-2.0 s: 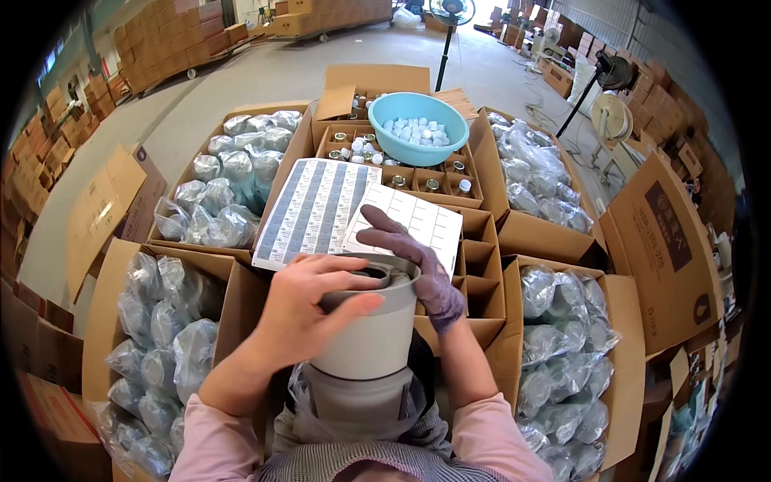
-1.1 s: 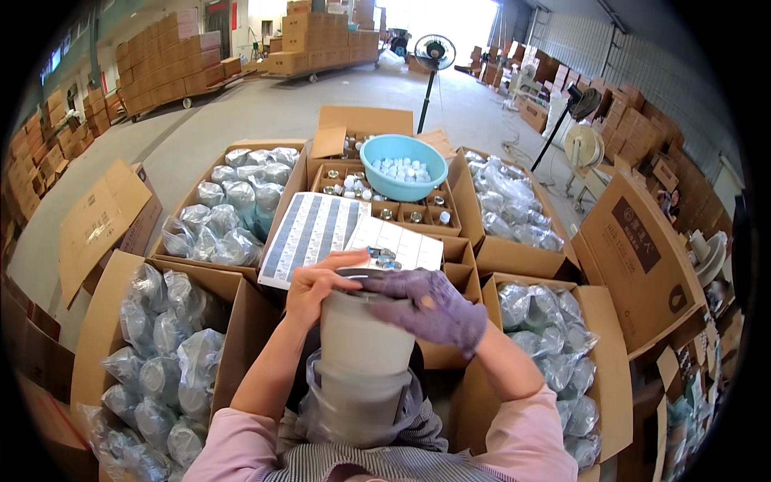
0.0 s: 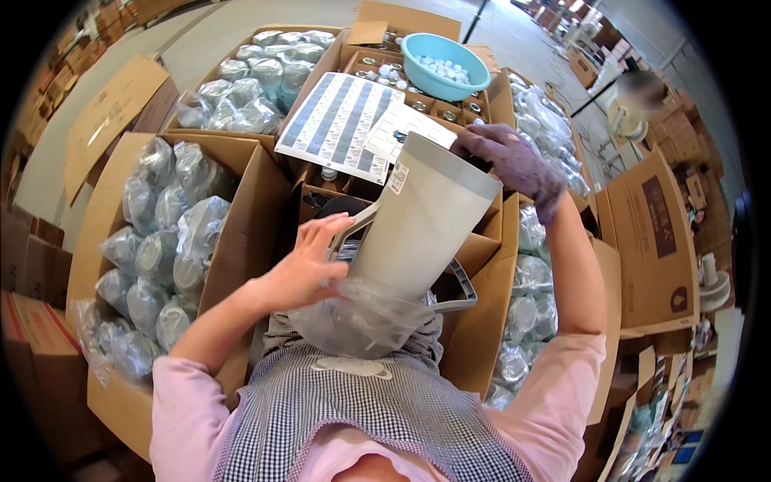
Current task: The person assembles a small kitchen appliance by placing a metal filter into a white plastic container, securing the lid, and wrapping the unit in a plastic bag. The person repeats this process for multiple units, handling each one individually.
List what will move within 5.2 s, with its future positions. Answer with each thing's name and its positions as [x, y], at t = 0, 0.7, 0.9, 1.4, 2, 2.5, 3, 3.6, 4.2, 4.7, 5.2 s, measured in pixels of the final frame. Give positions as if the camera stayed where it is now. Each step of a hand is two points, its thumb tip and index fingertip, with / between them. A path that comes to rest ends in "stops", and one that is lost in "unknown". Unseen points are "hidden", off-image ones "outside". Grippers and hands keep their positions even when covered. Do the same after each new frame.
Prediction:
beige plastic jug with handle: [412, 235] [402, 242] [424, 243] [375, 179] [177, 167] [210, 165] [216, 180] [225, 163] stops
clear plastic bag: [359, 318] [431, 199] [460, 202] [442, 156] [183, 170] [209, 166] [216, 180] [226, 161] stops
full striped label sheet: [337, 124] [337, 124] [337, 124] [337, 124] [337, 124] [337, 124] [337, 124] [345, 120] [373, 11] [365, 49] [362, 52]
mostly empty white label sheet: [401, 130] [401, 130] [401, 130] [401, 130] [401, 130] [419, 136] [422, 145] [421, 146] [420, 144] stops
left hand: [340, 296]/[331, 276] [322, 167]/[327, 169] [350, 287]/[369, 327] [277, 244]/[293, 218] [161, 200]/[151, 190] [216, 200]/[209, 198] [236, 216]/[234, 222] [302, 154]/[297, 165] [344, 2]/outside [332, 77]/[330, 74] [391, 129]/[377, 120]
right hand: [466, 153]/[460, 148] [506, 184]/[499, 156] [527, 205]/[540, 180] [490, 190]/[494, 159] [298, 177]/[296, 168] [392, 177]/[404, 164] [430, 194]/[428, 171] [438, 200]/[435, 182] [423, 206]/[428, 185] [431, 209]/[432, 187] [416, 199]/[430, 181]

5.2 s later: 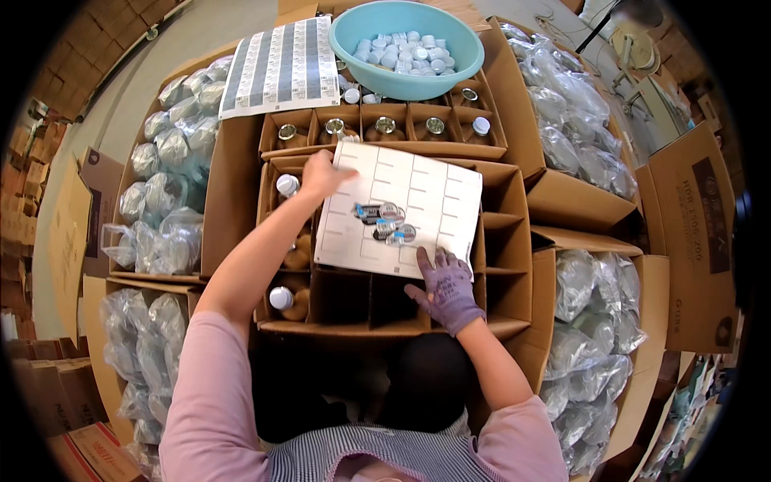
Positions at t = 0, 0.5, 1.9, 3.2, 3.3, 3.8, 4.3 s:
mostly empty white label sheet: [399, 211] [413, 297] [405, 397] [398, 330] [397, 289] [387, 278] [382, 270]
left hand: [354, 173]/[333, 164] [296, 290]/[300, 284] [326, 333]/[305, 273] [281, 205]/[276, 209] [309, 185]/[301, 187] [340, 203]/[320, 189] [273, 316]/[269, 314]
right hand: [409, 287]/[424, 250] [547, 212]/[500, 204] [493, 356]/[539, 277] [501, 205]/[509, 187] [488, 182]/[496, 169] [404, 309]/[405, 265] [411, 298]/[400, 261]

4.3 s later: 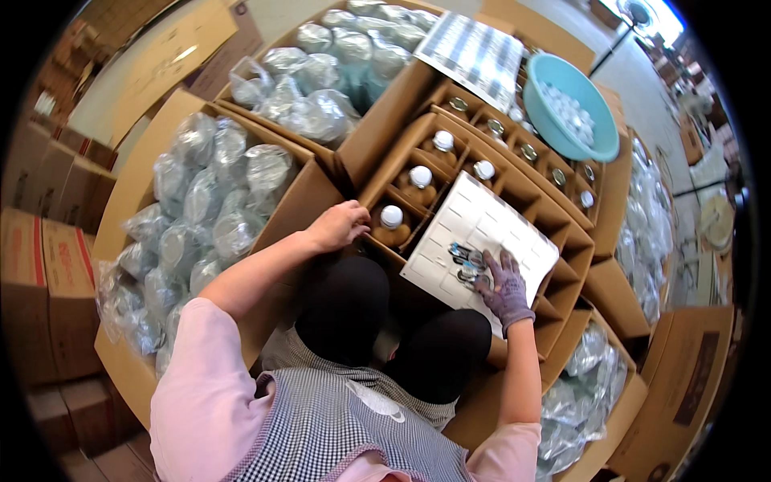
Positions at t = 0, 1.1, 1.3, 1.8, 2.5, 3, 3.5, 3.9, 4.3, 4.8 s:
mostly empty white label sheet: [479, 247] [476, 246] [479, 246] [479, 248] [514, 390] stops
beige plastic jug with handle: [229, 147] [247, 152] [250, 153] [162, 139] [421, 343] [412, 370] [408, 380] [426, 398] [436, 400] [438, 399]
clear plastic bag: [229, 145] [246, 149] [249, 150] [153, 137] [451, 267] [404, 348] [393, 354] [414, 374] stops
gray round jug lid: hidden hidden hidden hidden hidden [480, 245] [464, 261] [489, 287] [496, 292] [497, 293]
black and silver brand sticker: hidden hidden hidden hidden hidden [433, 428] [433, 428] [433, 428] [460, 440] [468, 451]
left hand: [366, 227]/[364, 224] [266, 188]/[256, 185] [271, 189]/[266, 186] [137, 164]/[133, 170] [347, 319]/[370, 311] [365, 375]/[362, 372] [320, 400]/[325, 395] [434, 351]/[439, 336] [434, 348]/[443, 347] [450, 363]/[452, 365]
right hand: [477, 285]/[486, 252] [440, 271]/[445, 251] [438, 268]/[445, 251] [435, 246]/[444, 226] [508, 317]/[532, 247] [413, 386]/[455, 349] [472, 279]/[483, 246] [510, 302]/[512, 285] [506, 301]/[508, 284] [511, 302]/[516, 290]

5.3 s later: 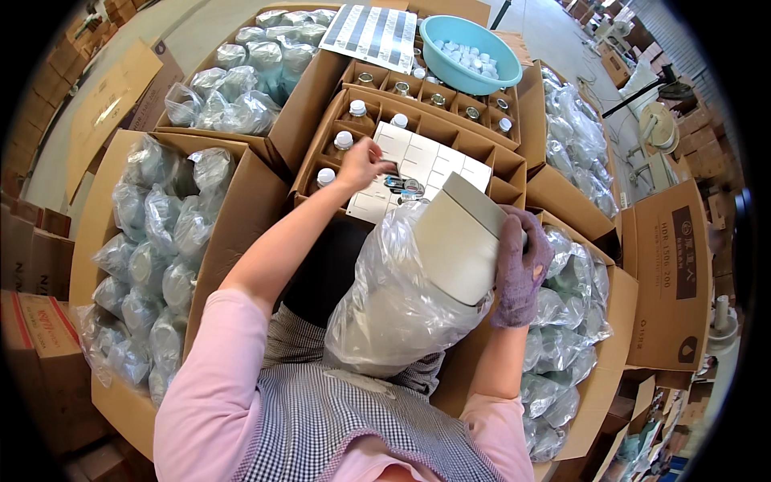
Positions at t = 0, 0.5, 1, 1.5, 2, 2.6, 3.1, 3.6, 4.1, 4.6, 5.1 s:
beige plastic jug with handle: [424, 277] [434, 265] [402, 252] [394, 275] [397, 280] [399, 291] [401, 277] [430, 276] [410, 255] [393, 245] [397, 228]
clear plastic bag: [392, 301] [392, 301] [381, 322] [346, 345] stops
gray round jug lid: [477, 202] [480, 207] [441, 167] [436, 174] [433, 175] [422, 178] [449, 188] [481, 201] [436, 173] [424, 169] [425, 155]
blue and white barcode sticker: hidden hidden [402, 206] [402, 206] [429, 228] [438, 244] [368, 159] [387, 186] hidden hidden hidden
left hand: [390, 165]/[379, 157] [427, 174]/[416, 154] [374, 288]/[362, 247] [320, 323]/[317, 312] [416, 231]/[409, 217] [430, 241]/[425, 239] [371, 159]/[362, 159] [386, 181]/[370, 162] [416, 309]/[405, 265] [401, 161]/[393, 155] [384, 125]/[367, 119]
right hand: [506, 218]/[503, 214] [524, 209]/[499, 213] [575, 199]/[533, 170] [460, 180]/[464, 188] [455, 183]/[460, 183] [450, 190]/[451, 182] [480, 208]/[476, 202] [520, 215]/[505, 219] [467, 165]/[472, 191] [468, 146]/[473, 140] [449, 180]/[456, 160]

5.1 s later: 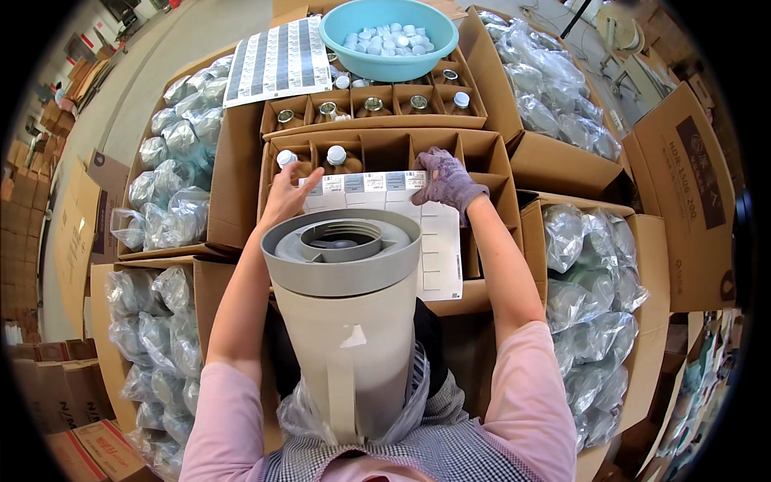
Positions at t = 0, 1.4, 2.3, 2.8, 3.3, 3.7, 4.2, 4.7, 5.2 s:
mostly empty white label sheet: [392, 207] [384, 212] [385, 211] [384, 210] [391, 209] [419, 208] [441, 292] stops
beige plastic jug with handle: [349, 331] [349, 331] [349, 331] [349, 331] [349, 331] [349, 331] [349, 331] [351, 353] [353, 357]
gray round jug lid: [342, 247] [342, 247] [342, 247] [342, 247] [342, 247] [342, 247] [342, 247] [331, 254] [330, 262]
gray and white barcode label: hidden [333, 188] [335, 185] [335, 184] [329, 194] [330, 195] [218, 206] [337, 339] [341, 332]
left hand: [318, 173]/[303, 167] [322, 182]/[321, 178] [324, 187]/[325, 173] [326, 198]/[326, 174] [317, 190]/[314, 187] [339, 223]/[335, 206] [201, 216]/[200, 211] [318, 313]/[301, 310] [328, 309]/[310, 309]
right hand: [418, 201]/[419, 172] [354, 189]/[353, 177] [342, 191]/[347, 182] [346, 190]/[347, 182] [353, 206]/[356, 175] [360, 212]/[360, 179] [432, 144]/[383, 139] [364, 256]/[338, 224] [369, 285]/[348, 245]

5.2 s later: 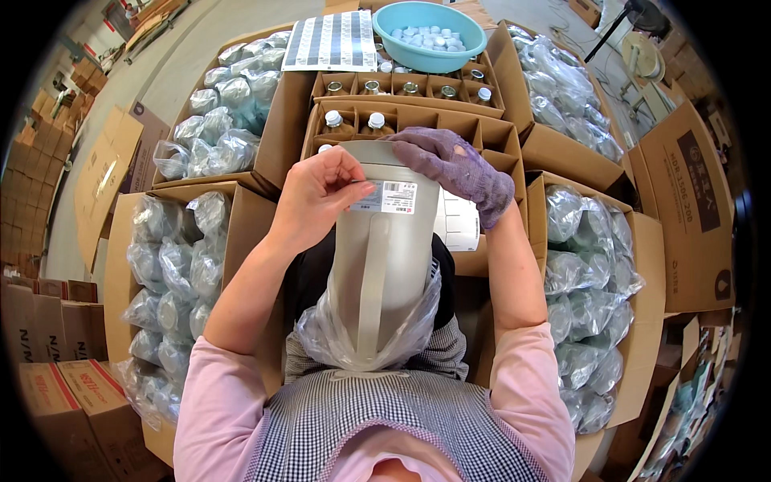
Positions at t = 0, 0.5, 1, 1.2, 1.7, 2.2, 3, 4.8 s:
gray round jug lid: [379, 152] [384, 155] [384, 157] [390, 159] [384, 162] [389, 164] [382, 165] [331, 112]
gray and white barcode label: [383, 196] [383, 198] [382, 193] [386, 194] [397, 201] [397, 207] [385, 210] hidden
left hand: [371, 190]/[358, 186] [371, 189]/[359, 186] [378, 201]/[359, 188] [392, 207]/[366, 182] [369, 197]/[333, 143] [377, 205]/[363, 149] [384, 308]/[352, 277] [333, 140]/[327, 119]
right hand: [406, 171]/[393, 144] [399, 196]/[386, 147] [406, 206]/[387, 146] [418, 211]/[393, 147] [427, 214]/[394, 148] [431, 219]/[387, 153] [379, 175]/[391, 154] [389, 83]/[402, 57]

